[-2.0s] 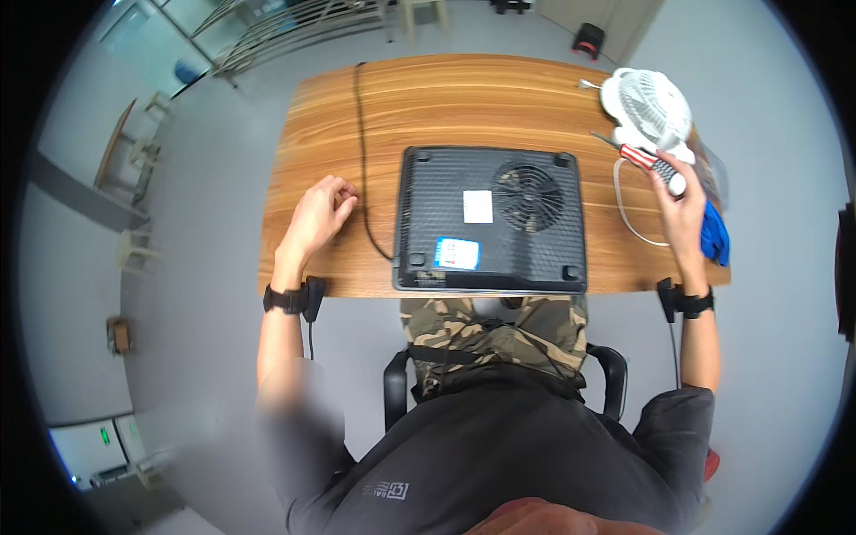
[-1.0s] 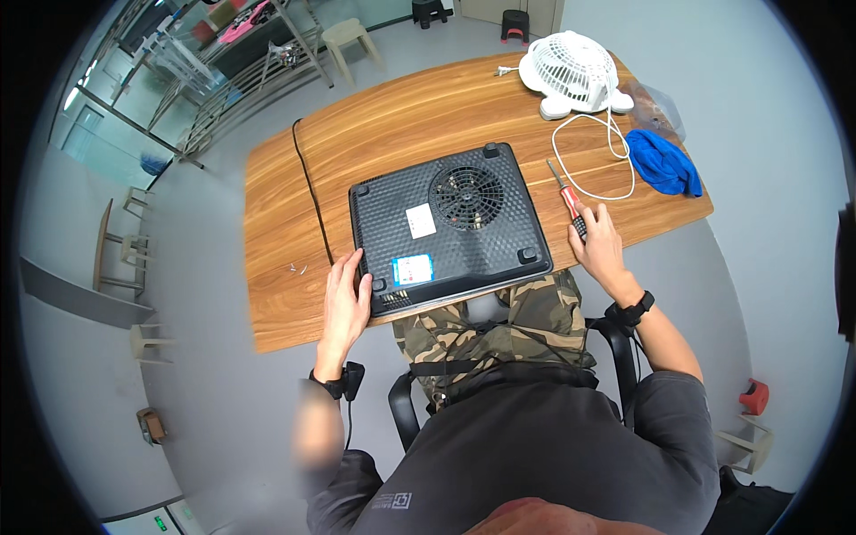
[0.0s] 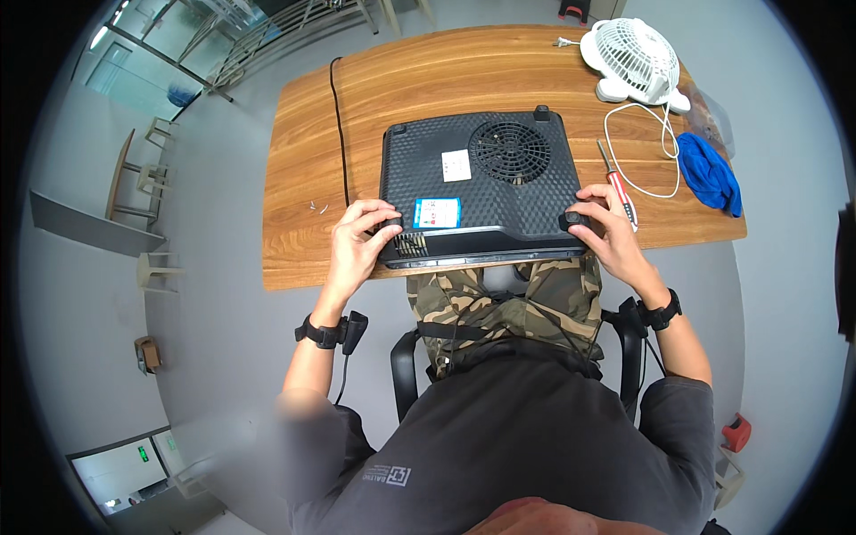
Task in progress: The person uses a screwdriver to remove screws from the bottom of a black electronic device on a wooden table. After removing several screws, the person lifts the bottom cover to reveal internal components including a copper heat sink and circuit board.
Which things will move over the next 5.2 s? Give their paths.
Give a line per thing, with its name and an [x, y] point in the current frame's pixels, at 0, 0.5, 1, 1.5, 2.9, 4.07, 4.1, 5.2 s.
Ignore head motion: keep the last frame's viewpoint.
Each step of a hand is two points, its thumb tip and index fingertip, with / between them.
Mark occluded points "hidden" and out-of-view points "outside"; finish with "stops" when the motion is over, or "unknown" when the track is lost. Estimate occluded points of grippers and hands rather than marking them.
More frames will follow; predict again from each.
black induction cooker base housing with copper coil: [479, 185] [479, 185] [476, 116] [464, 64] [451, 45] [485, 189] stops
small black cooling fan: hidden hidden hidden [508, 63] [487, 40] [528, 186] stops
left hand: [399, 231]/[398, 216] [400, 239]/[395, 208] [370, 152]/[376, 101] [363, 29]/[372, 17] [357, 79]/[355, 89] [385, 215]/[378, 229] [385, 215]/[378, 229] [375, 220]/[368, 240]
right hand: [573, 234]/[573, 214] [575, 226]/[574, 211] [578, 88]/[569, 97] [585, 3]/[555, 11] outside/[524, 4] [570, 128]/[558, 142] [569, 128]/[557, 142] [605, 213]/[625, 191]

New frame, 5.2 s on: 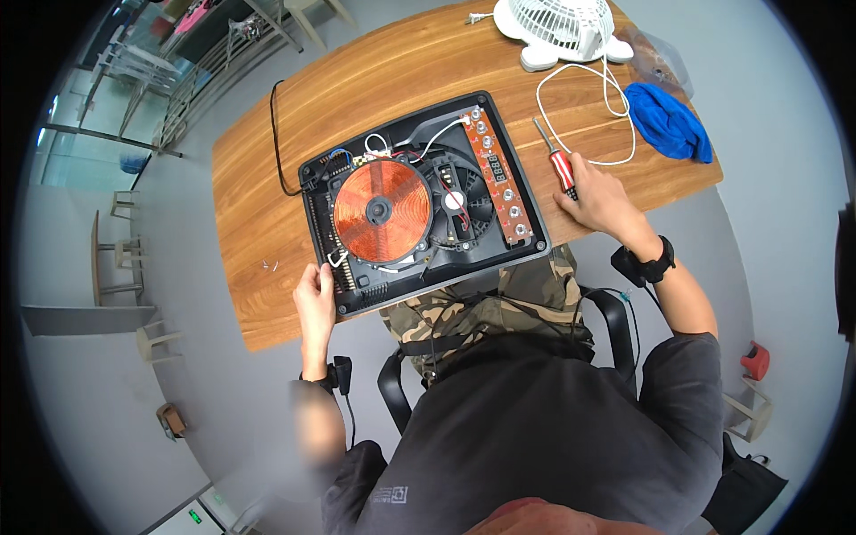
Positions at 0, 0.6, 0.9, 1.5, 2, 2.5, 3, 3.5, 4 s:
screwdriver with stars-and-stripes handle: [562, 169] [624, 129] [613, 178] [490, 197] [560, 209] [513, 217] [520, 199] [484, 226] [469, 224]
left hand: [325, 264]/[325, 284] [320, 262]/[320, 282] [307, 253]/[307, 267] [357, 252]/[356, 248] [489, 225]/[493, 205] [379, 202]/[374, 207] [476, 339]/[487, 330] [471, 449]/[510, 458] [445, 256]/[443, 241]
right hand: [557, 194]/[574, 164] [631, 134]/[637, 116] [618, 154]/[623, 134] [482, 177]/[498, 143] [548, 203]/[571, 167] [493, 225]/[512, 184] [516, 193]/[540, 155] [481, 235]/[487, 189] [457, 235]/[471, 192]

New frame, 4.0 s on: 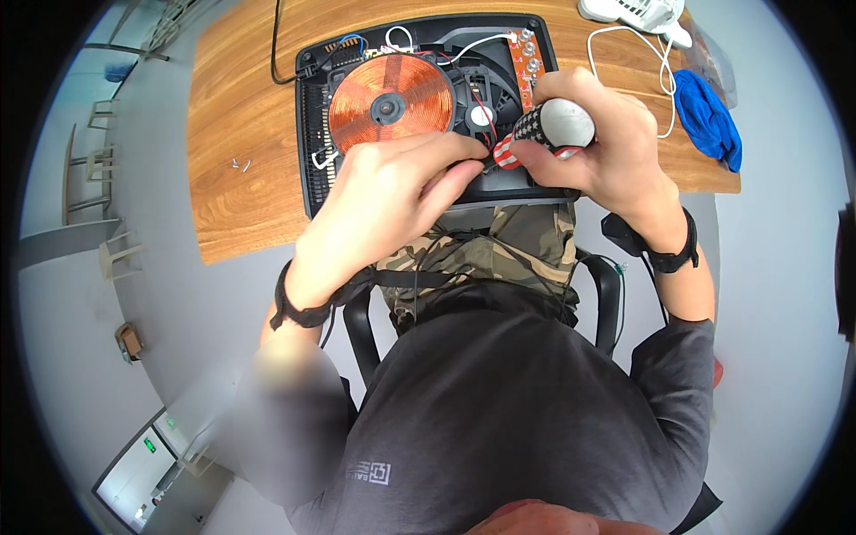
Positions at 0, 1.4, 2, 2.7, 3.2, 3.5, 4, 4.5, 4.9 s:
screwdriver with stars-and-stripes handle: [528, 138] [519, 119] [513, 112] [508, 117] [530, 126] [516, 140] [524, 137] [521, 135] [517, 129]
left hand: [473, 174]/[475, 155] [489, 161]/[484, 141] [490, 152]/[465, 129] [509, 161]/[496, 123] [516, 168]/[499, 126] [507, 171]/[481, 145] [513, 166]/[505, 135] [500, 162]/[502, 125] [497, 165]/[484, 129]
right hand: [501, 150]/[534, 102] [493, 148]/[520, 109] [488, 138]/[536, 98] [504, 147]/[519, 102] [499, 154]/[532, 111] [514, 155]/[537, 118] [533, 146]/[542, 115] [525, 148]/[520, 121] [497, 158]/[518, 109]

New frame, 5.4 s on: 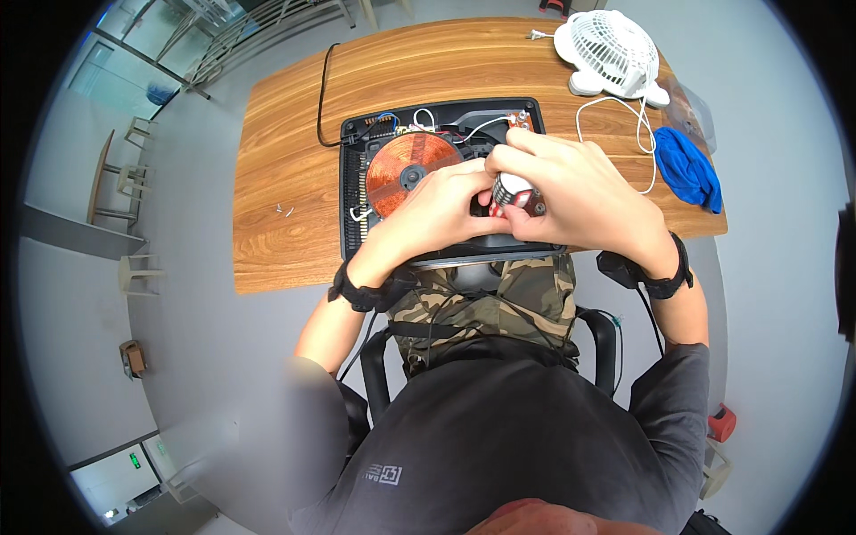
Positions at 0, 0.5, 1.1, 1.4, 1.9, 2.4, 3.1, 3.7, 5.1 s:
screwdriver with stars-and-stripes handle: [508, 195] [507, 194] [507, 194] [509, 194] [519, 191] [497, 159] [528, 162] [557, 166] [574, 162]
left hand: [505, 224]/[497, 193] [497, 223]/[480, 198] [481, 235]/[478, 216] [492, 231]/[484, 213] [503, 225]/[493, 202] [329, 199]/[321, 200] [319, 216]/[313, 215] [418, 221]/[418, 207] [480, 215]/[472, 195]
right hand: [491, 214]/[508, 170] [499, 213]/[508, 166] [507, 210]/[513, 170] [501, 219]/[518, 188] [521, 203]/[518, 175] [502, 167]/[500, 142] [527, 167]/[534, 142] [544, 175]/[554, 154] [562, 171]/[579, 154]

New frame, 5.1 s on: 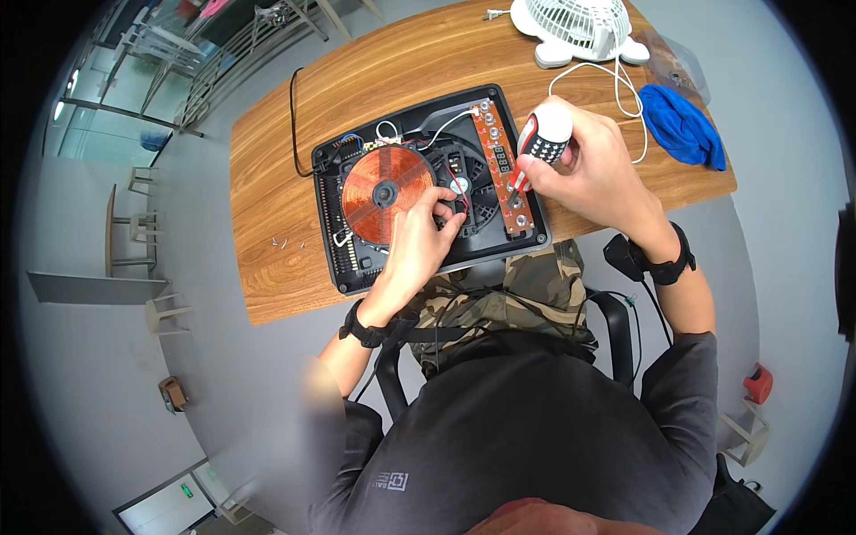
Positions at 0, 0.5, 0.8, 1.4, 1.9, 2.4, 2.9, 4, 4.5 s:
screwdriver with stars-and-stripes handle: [534, 152] [535, 152] [534, 152] [524, 152] [522, 155] [524, 156] [525, 151] [546, 200] [529, 197]
left hand: [460, 218]/[450, 199] [462, 220]/[448, 215] [459, 222]/[444, 221] [453, 219]/[444, 218] [455, 220]/[448, 195] [458, 217]/[451, 205] [458, 221]/[453, 208] [492, 239]/[493, 209] [517, 229]/[510, 207]
right hand: [521, 165]/[538, 142] [523, 165]/[539, 140] [522, 167]/[539, 143] [514, 166]/[527, 141] [512, 168]/[524, 140] [514, 168]/[529, 140] [515, 160]/[528, 134] [536, 223]/[544, 193] [517, 223]/[529, 188]

